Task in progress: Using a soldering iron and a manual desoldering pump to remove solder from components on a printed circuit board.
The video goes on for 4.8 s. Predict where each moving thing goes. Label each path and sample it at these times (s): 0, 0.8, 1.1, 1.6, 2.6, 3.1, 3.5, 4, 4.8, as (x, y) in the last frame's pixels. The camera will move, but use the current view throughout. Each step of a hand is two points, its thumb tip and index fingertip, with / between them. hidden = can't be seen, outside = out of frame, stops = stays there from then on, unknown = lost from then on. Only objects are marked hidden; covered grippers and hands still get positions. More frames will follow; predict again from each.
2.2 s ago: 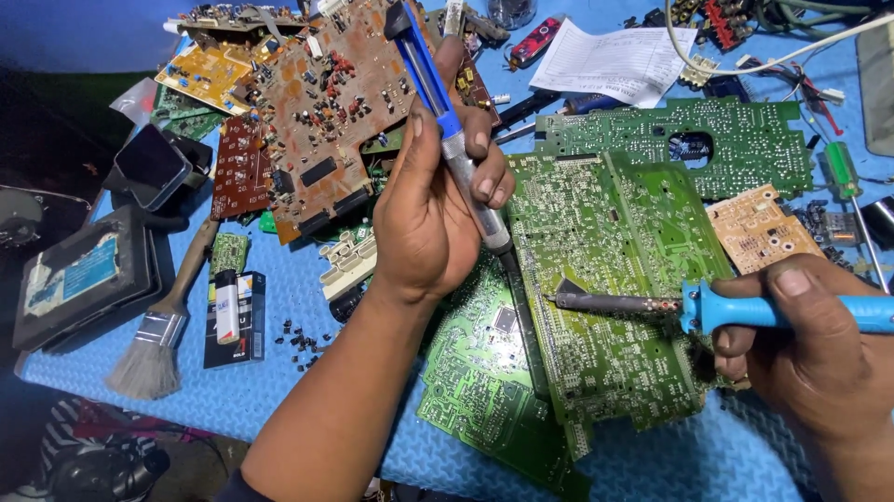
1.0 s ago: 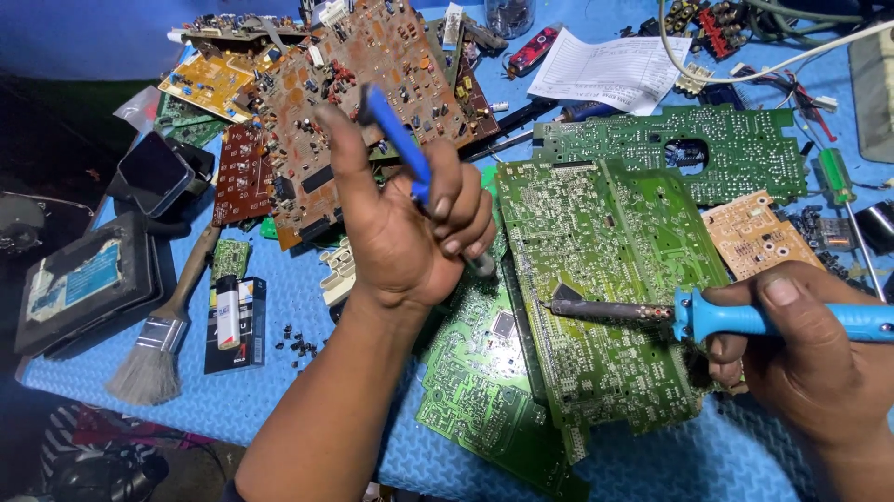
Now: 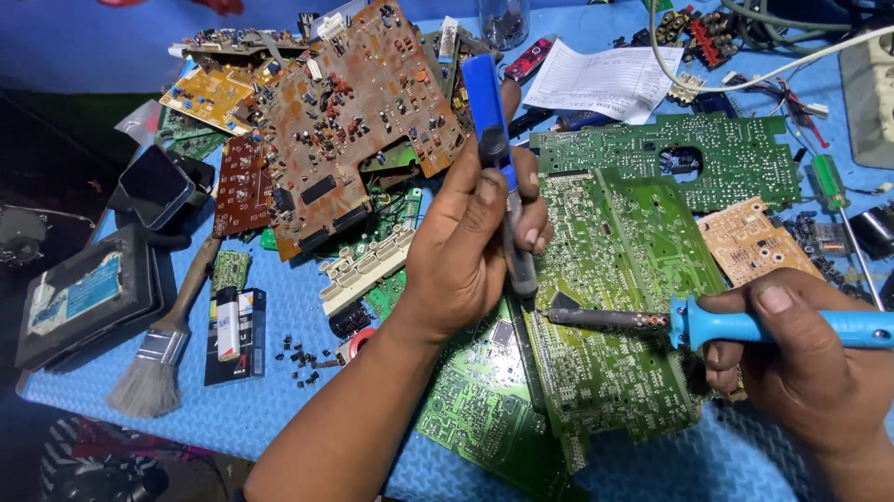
blue and silver desoldering pump: (508, 195) (532, 197) (568, 217) (440, 194) (447, 182) (450, 174) (450, 174) (468, 179) (504, 193)
blue-handled soldering iron: (705, 325) (706, 324) (706, 324) (725, 314) (711, 323) stops
left hand: (495, 179)/(508, 99) (534, 209)/(548, 119) (571, 245)/(579, 164) (365, 133)/(448, 187) (433, 158)/(453, 129) (431, 149)/(454, 108) (422, 139)/(475, 125) (457, 154)/(495, 159) (504, 185)/(541, 123)
right hand: (764, 288)/(710, 301) (764, 288)/(712, 302) (765, 286)/(714, 302) (788, 275)/(733, 291) (773, 285)/(715, 297) (770, 289)/(718, 306) stops

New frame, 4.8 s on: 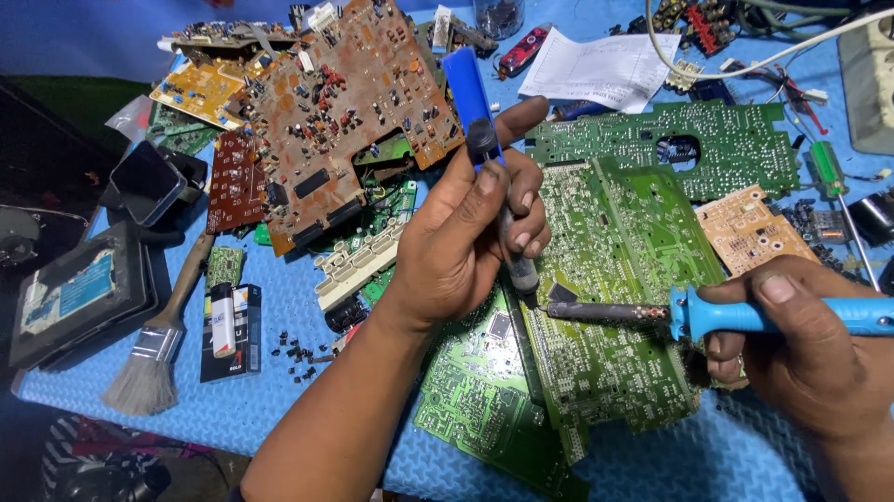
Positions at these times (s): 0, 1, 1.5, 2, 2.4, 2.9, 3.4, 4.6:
blue and silver desoldering pump: (497, 181) (508, 178) (517, 185) (544, 192) (500, 170) (406, 187) (407, 173) (394, 173)
blue-handled soldering iron: (705, 315) (705, 314) (705, 315) (703, 313) (720, 303) (712, 306) stops
left hand: (497, 173)/(534, 109) (510, 183)/(531, 98) (520, 192)/(542, 108) (561, 216)/(582, 129) (500, 173)/(515, 101) (329, 107)/(407, 209) (373, 125)/(417, 130) (338, 104)/(402, 202)
right hand: (766, 280)/(711, 291) (767, 278)/(714, 293) (767, 280)/(713, 291) (765, 279)/(711, 292) (782, 264)/(727, 282) (775, 266)/(719, 285) (772, 267)/(716, 284) (767, 274)/(716, 288)

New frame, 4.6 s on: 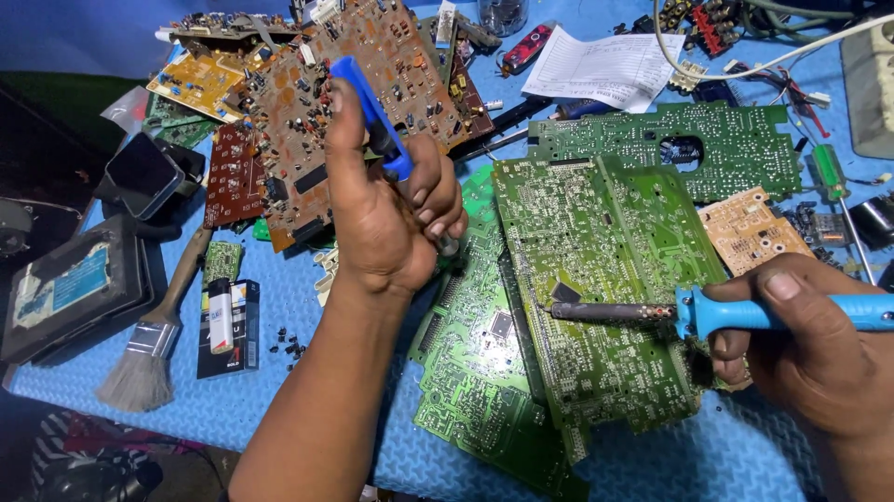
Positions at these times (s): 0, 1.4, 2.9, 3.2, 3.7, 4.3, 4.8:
blue and silver desoldering pump: (401, 170) (508, 180) (430, 145) (413, 177) (401, 164) (431, 158) (430, 156)
blue-handled soldering iron: (711, 314) (708, 313) (735, 296) (720, 306) (717, 308) (711, 311) (711, 315)
left hand: (345, 99)/(408, 200) (514, 184)/(558, 183) (406, 115)/(450, 106) (341, 113)/(414, 202) (365, 114)/(411, 130) (420, 128)/(447, 119) (419, 127)/(447, 115)
right hand: (771, 277)/(719, 291) (768, 279)/(713, 292) (804, 256)/(741, 272) (784, 268)/(726, 286) (780, 268)/(723, 286) (773, 271)/(716, 289) (774, 278)/(719, 294)

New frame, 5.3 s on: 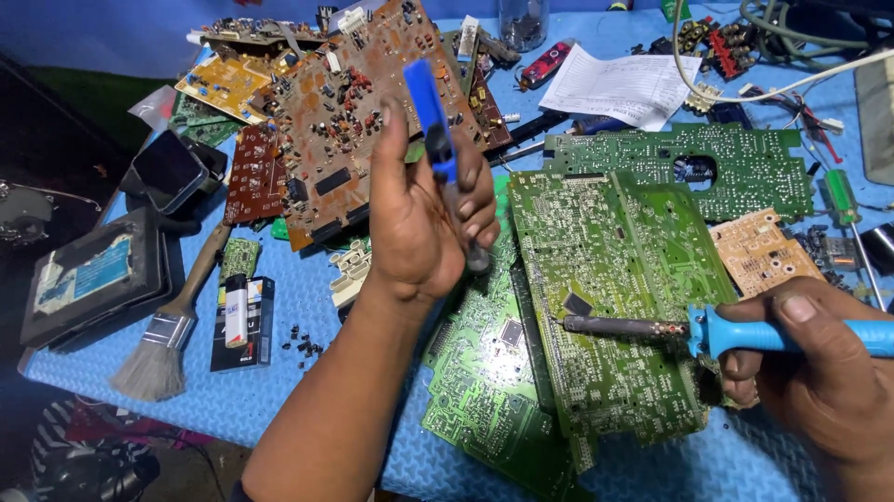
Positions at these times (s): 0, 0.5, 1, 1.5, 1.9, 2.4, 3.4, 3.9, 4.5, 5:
blue and silver desoldering pump: (448, 179) (491, 174) (532, 187) (542, 190) (590, 223) (532, 173) (449, 179) (493, 203) (502, 199) (492, 205)
blue-handled soldering iron: (722, 333) (723, 332) (721, 333) (721, 333) (719, 333) (731, 327) (734, 327) (752, 322) (749, 317) (724, 316)
large yellow-green circuit board: (617, 308) (617, 308) (617, 308) (617, 308) (617, 308) (617, 308) (617, 308) (624, 309) (625, 285) (622, 289)
left hand: (387, 113)/(455, 194) (492, 160)/(521, 148) (531, 182)/(576, 140) (546, 190)/(589, 147) (609, 241)/(645, 191) (544, 176)/(574, 141) (430, 135)/(463, 139) (544, 221)/(516, 228) (543, 201)/(526, 214) (537, 205)/(498, 231)
right hand: (786, 299)/(732, 310) (787, 297)/(729, 310) (783, 296)/(729, 314) (783, 298)/(728, 313) (783, 297)/(725, 310) (797, 293)/(735, 308) (800, 290)/(741, 307) (830, 282)/(759, 299) (828, 280)/(756, 295) (790, 280)/(729, 292)

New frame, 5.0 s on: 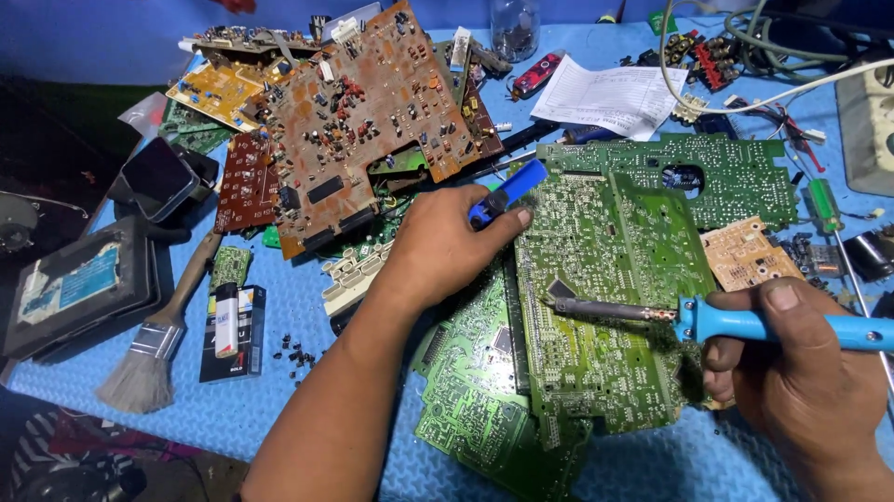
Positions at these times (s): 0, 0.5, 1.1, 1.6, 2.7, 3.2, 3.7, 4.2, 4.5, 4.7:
blue and silver desoldering pump: (483, 213) (469, 198) (418, 161) (430, 163) (493, 179) (511, 179) (586, 196) (429, 164) (434, 196) (425, 193)
blue-handled soldering iron: (712, 322) (702, 324) (698, 329) (698, 335) (698, 334) (696, 334) (694, 334) (723, 322) (717, 328) (722, 329)
left hand: (528, 213)/(489, 239) (515, 191)/(492, 206) (436, 142)/(448, 126) (418, 133)/(458, 125) (501, 170)/(527, 128) (523, 189)/(545, 123) (606, 211)/(641, 163) (393, 124)/(469, 116) (379, 125)/(436, 221) (387, 123)/(429, 216)
right hand: (775, 287)/(717, 298) (759, 290)/(710, 305) (756, 298)/(707, 310) (758, 300)/(708, 313) (758, 301)/(705, 316) (757, 298)/(706, 320) (752, 305)/(702, 318) (797, 287)/(732, 297) (788, 292)/(727, 301) (793, 295)/(729, 305)

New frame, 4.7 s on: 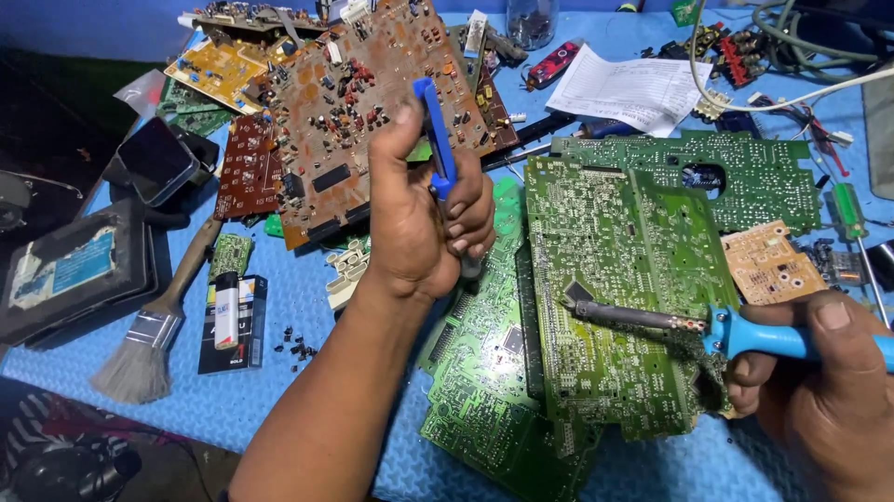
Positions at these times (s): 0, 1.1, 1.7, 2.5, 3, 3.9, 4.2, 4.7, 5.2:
blue and silver desoldering pump: (444, 187) (499, 196) (500, 197) (472, 179) (495, 185) (592, 188) (628, 202) (443, 179) (411, 211)
blue-handled soldering iron: (740, 336) (724, 336) (716, 341) (718, 339) (719, 343) (720, 341) (719, 343) (748, 331) (742, 338)
left hand: (407, 110)/(447, 211) (542, 224)/(520, 175) (538, 230)/(526, 183) (482, 178)/(507, 120) (499, 182)/(497, 99) (605, 213)/(622, 130) (650, 225)/(689, 167) (422, 149)/(465, 115) (304, 152)/(407, 226)
right hand: (819, 304)/(748, 311) (792, 301)/(735, 311) (788, 311)/(732, 321) (786, 309)/(727, 321) (789, 313)/(730, 322) (792, 312)/(728, 323) (791, 310)/(728, 324) (830, 299)/(760, 307) (823, 306)/(755, 316)

